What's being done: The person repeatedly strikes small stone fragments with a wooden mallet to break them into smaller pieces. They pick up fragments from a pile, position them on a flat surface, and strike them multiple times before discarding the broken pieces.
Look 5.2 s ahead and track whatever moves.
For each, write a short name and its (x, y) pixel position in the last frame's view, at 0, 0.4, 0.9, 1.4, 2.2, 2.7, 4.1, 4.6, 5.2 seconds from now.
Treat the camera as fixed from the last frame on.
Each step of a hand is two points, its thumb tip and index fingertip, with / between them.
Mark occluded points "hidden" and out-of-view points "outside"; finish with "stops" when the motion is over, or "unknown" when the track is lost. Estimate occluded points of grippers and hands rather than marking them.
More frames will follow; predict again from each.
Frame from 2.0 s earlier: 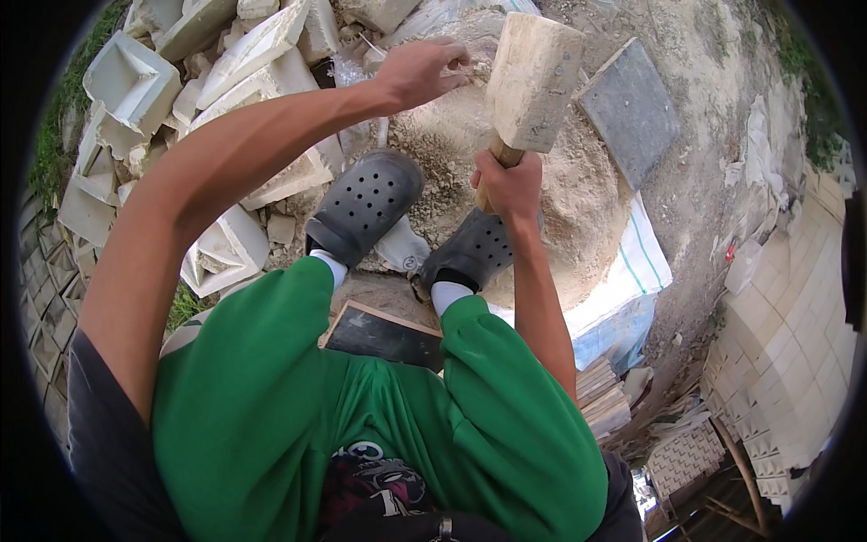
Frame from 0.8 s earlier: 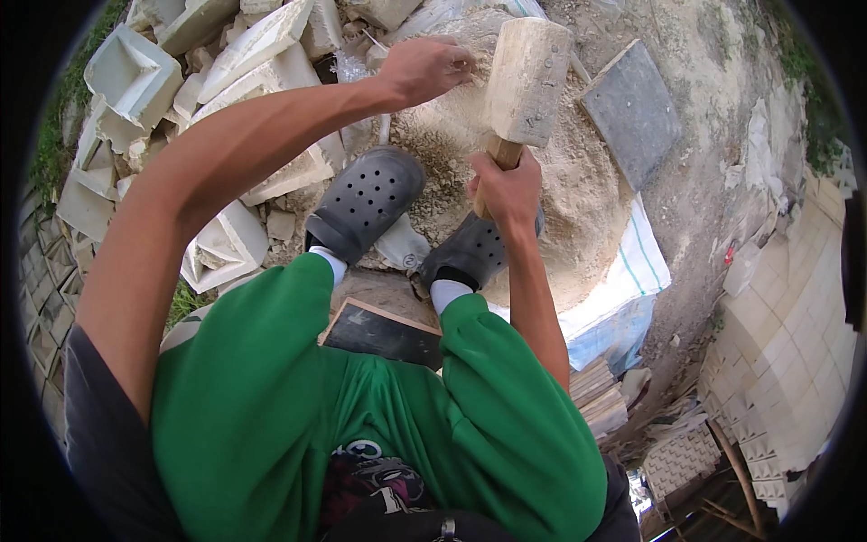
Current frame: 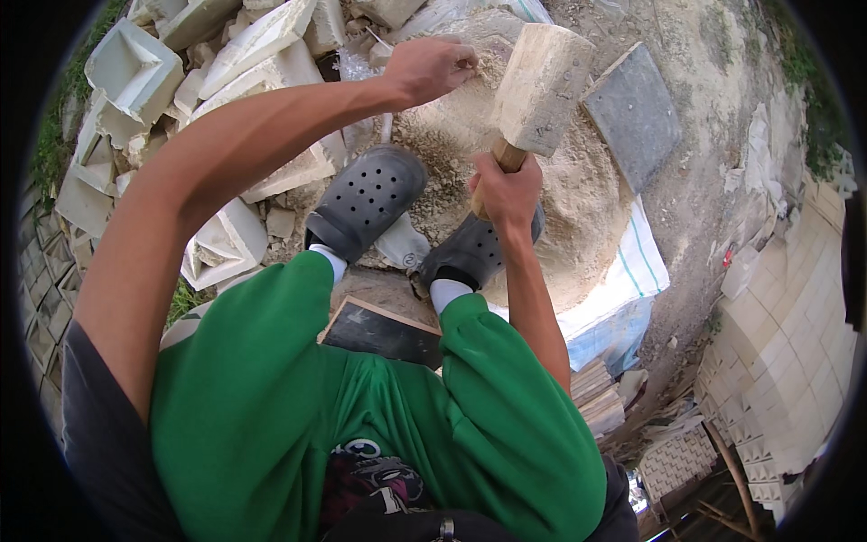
wooden mallet: (536, 103) (515, 97) (527, 101) (507, 96) (555, 102) (562, 99) (516, 96) (533, 105) (600, 137)
left hand: (475, 74)/(472, 66) (472, 76)/(468, 69) (476, 76)/(471, 70) (466, 70)/(464, 55) (465, 89)/(463, 81) (476, 88)/(476, 82) (418, 54)/(428, 33) (424, 58)/(435, 36) (521, 136)/(520, 85)
right hand: (481, 154)/(485, 156) (479, 153)/(485, 159) (483, 157)/(492, 157) (475, 155)/(485, 155) (486, 156)/(492, 159) (506, 157)/(513, 158) (467, 154)/(477, 152) (478, 157)/(483, 164) (536, 172)/(535, 177)

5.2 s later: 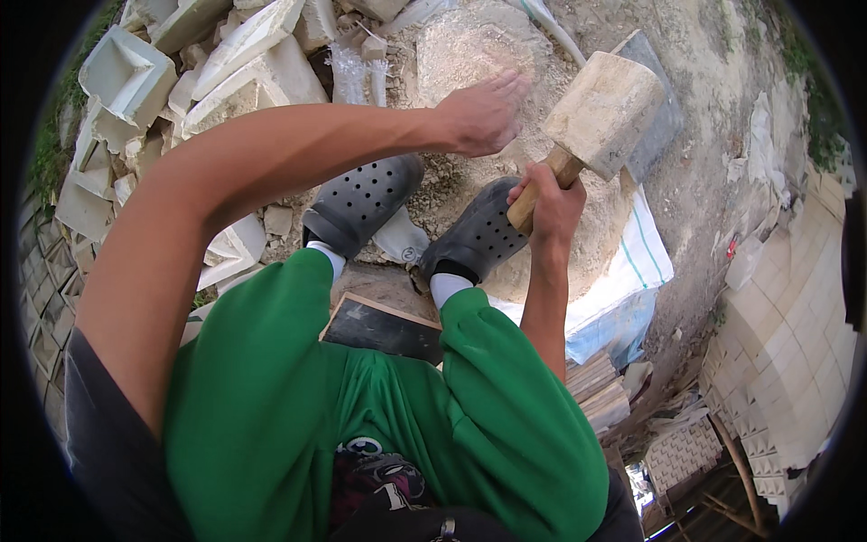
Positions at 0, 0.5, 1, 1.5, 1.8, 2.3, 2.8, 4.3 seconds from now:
wooden mallet: (596, 125) (601, 137) (604, 145) (584, 139) (559, 115) (522, 93) (539, 89) (500, 92)
small white stone chip: hidden hidden hidden (495, 78) (476, 60) hidden hidden hidden
left hand: (517, 126)/(514, 75) (496, 115)/(500, 63) (506, 167)/(511, 163) (496, 91)/(499, 76) (468, 65)/(473, 46) (391, 22)/(391, 11) (389, 32)/(396, 22) (383, 42)/(405, 16)
right hand: (532, 162)/(531, 167) (539, 170)/(537, 177) (543, 177)/(540, 182) (527, 181)/(527, 184) (509, 171)/(511, 171) (475, 151)/(482, 154) (476, 148)/(482, 149) (463, 150)/(469, 153)

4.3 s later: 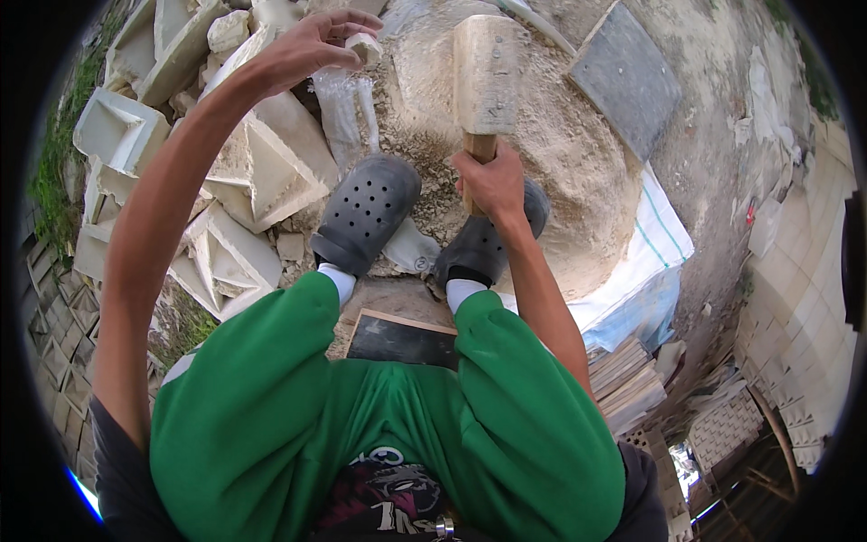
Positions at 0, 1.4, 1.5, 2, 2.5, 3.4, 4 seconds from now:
wooden mallet: (485, 89) (520, 99) (519, 100) (517, 101) (514, 101) (510, 87) (532, 81)
small white stone fragment: (363, 49) (456, 107) (456, 107) (441, 131) (463, 63) stops
left hand: (357, 62)/(375, 31) (397, 64)/(387, 49) (393, 81)/(382, 59) (427, 149)/(435, 120) (455, 79)/(444, 56) (447, 70)/(441, 64) (443, 72)/(437, 66)
right hand: (457, 155)/(465, 156) (481, 160)/(487, 165) (480, 160)/(485, 164) (476, 161)/(483, 163) (475, 161)/(480, 161) (481, 144)/(486, 150) (497, 135)/(499, 139)

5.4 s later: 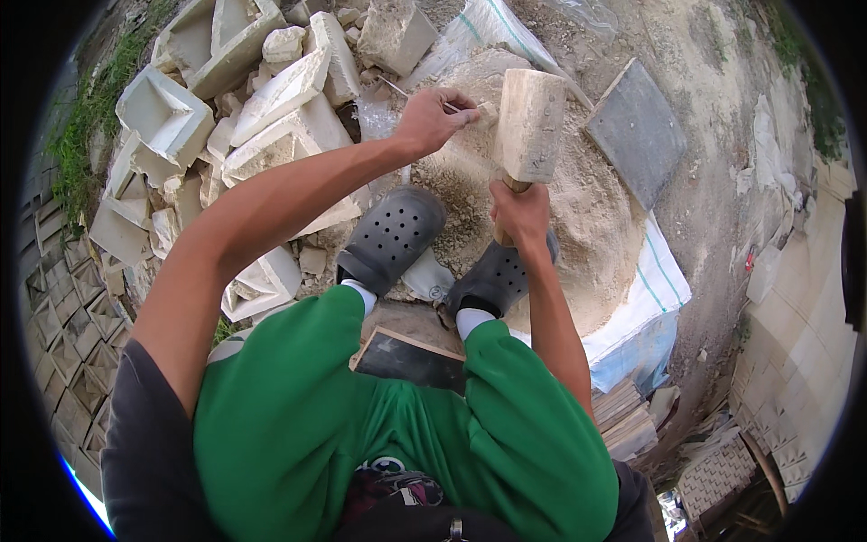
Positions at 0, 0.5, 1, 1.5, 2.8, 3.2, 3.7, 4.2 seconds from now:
wooden mallet: (528, 135) (519, 123) (436, 93) (263, 165) (269, 161) (313, 141) (244, 168) (402, 84)
flat cream stone chunk: hidden hidden hidden hidden (229, 200) (230, 168) (202, 181) (260, 156)
left hand: (482, 117)/(474, 111) (469, 126)/(461, 97) (384, 108)/(376, 94) (210, 183)/(203, 178) (197, 187)/(198, 194) (234, 160)/(224, 159) (200, 180)/(197, 182) (228, 166)/(245, 138)
right hand: (498, 181)/(503, 184) (487, 179)/(496, 186) (422, 162)/(437, 159) (298, 207)/(303, 172) (301, 209)/(318, 177) (350, 193)/(367, 159) (280, 215)/(296, 190) (440, 158)/(460, 136)

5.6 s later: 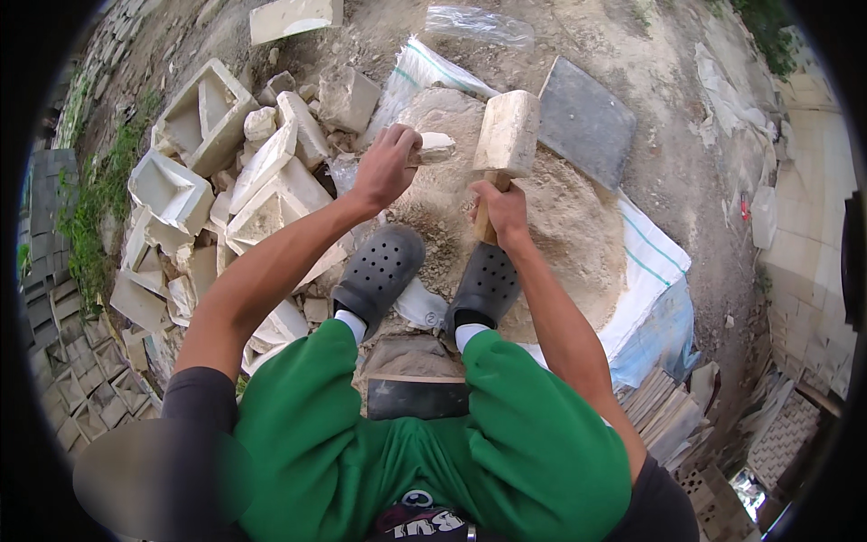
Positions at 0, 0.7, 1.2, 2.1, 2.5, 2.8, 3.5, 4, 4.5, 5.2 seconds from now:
wooden mallet: (504, 146) (473, 130) (470, 142) (481, 149) (486, 148) (485, 149) (470, 141) (473, 136) (477, 134) (479, 125)
flat cream stone chunk: (432, 148) (412, 148) (407, 145) (390, 152) (385, 179) stops
left hand: (419, 168)/(414, 146) (410, 168)/(393, 152) (409, 165)/(393, 147) (398, 162)/(386, 135) (414, 135)/(416, 121) (421, 140)/(426, 125) (400, 132)/(398, 121) (399, 148)/(392, 136) (410, 154)/(408, 148) (417, 141)/(415, 133)
right hand: (475, 185)/(477, 192) (459, 187)/(469, 189) (462, 197)/(470, 196) (466, 203)/(474, 205) (467, 197)/(474, 202) (467, 199)/(474, 202) (458, 197)/(469, 199) (454, 194)/(468, 197) stops

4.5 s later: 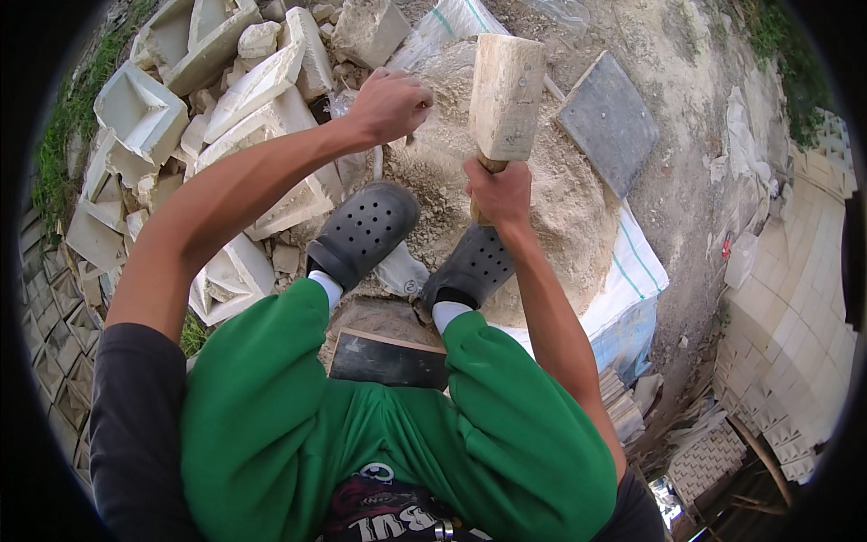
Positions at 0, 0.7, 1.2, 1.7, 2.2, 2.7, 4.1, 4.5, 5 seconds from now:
wooden mallet: (505, 110) (515, 103) (506, 108) (474, 122) (454, 123) (478, 102) (491, 111) (524, 101) (541, 110)
flat cream stone chunk: (397, 137) (397, 137) (397, 137) (397, 137) (401, 118) (391, 111) (437, 101) (441, 107) (445, 105)
left hand: (424, 111)/(424, 104) (437, 99)/(436, 89) (440, 110)/(436, 105) (425, 98)/(421, 74) (408, 146)/(397, 85) (404, 136)/(386, 88) (424, 121)/(422, 73) (431, 130)/(430, 88) (432, 127)/(431, 86)
right hand: (467, 164)/(476, 166) (469, 163)/(479, 168) (472, 168)/(483, 170) (459, 174)/(471, 176) (449, 177)/(459, 169) (462, 161)/(474, 161) (468, 165)/(478, 167) (472, 158)/(478, 160) (481, 162)/(486, 161)

